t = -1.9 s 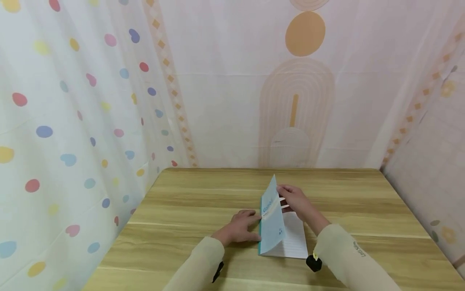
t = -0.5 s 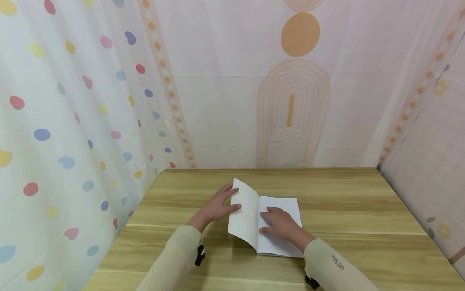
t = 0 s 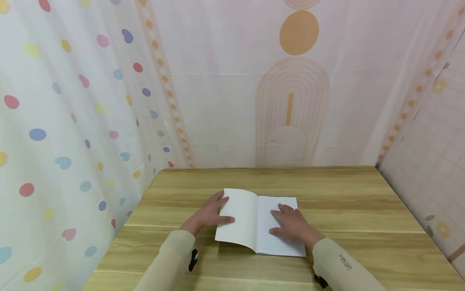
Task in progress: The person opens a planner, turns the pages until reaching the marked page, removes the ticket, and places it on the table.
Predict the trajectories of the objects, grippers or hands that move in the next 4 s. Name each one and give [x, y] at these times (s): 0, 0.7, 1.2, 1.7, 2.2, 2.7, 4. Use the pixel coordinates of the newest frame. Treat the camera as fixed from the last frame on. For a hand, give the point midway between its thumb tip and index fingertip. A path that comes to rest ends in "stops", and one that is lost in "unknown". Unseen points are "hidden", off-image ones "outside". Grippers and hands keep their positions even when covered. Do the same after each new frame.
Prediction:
left hand: [221, 207] [223, 219] stops
right hand: [260, 220] [272, 220] [278, 211] [281, 210] [281, 210] [278, 210] [259, 195]

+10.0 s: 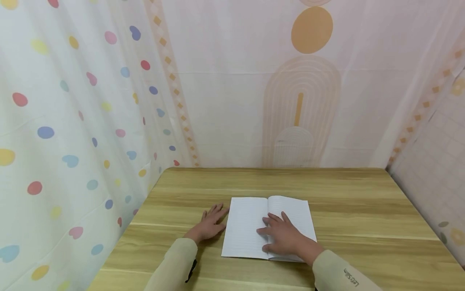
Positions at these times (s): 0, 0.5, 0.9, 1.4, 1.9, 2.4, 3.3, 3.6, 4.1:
right hand: [249, 238] [251, 238] [264, 225] [287, 212] [287, 212] unknown

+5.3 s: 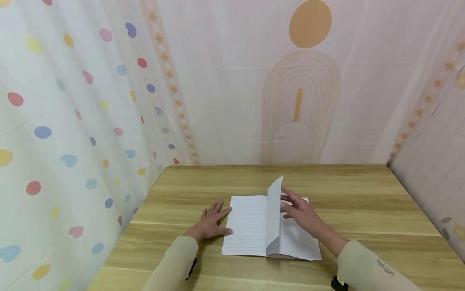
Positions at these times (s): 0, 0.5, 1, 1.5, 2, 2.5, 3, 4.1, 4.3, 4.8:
right hand: [269, 195] [249, 224] unknown

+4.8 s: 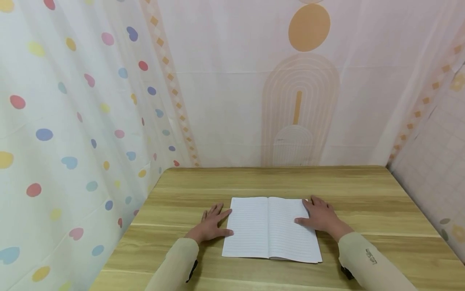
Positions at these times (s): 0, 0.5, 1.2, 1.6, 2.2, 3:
right hand: [288, 209] [286, 210] [291, 203] [291, 198] [290, 204] [280, 201]

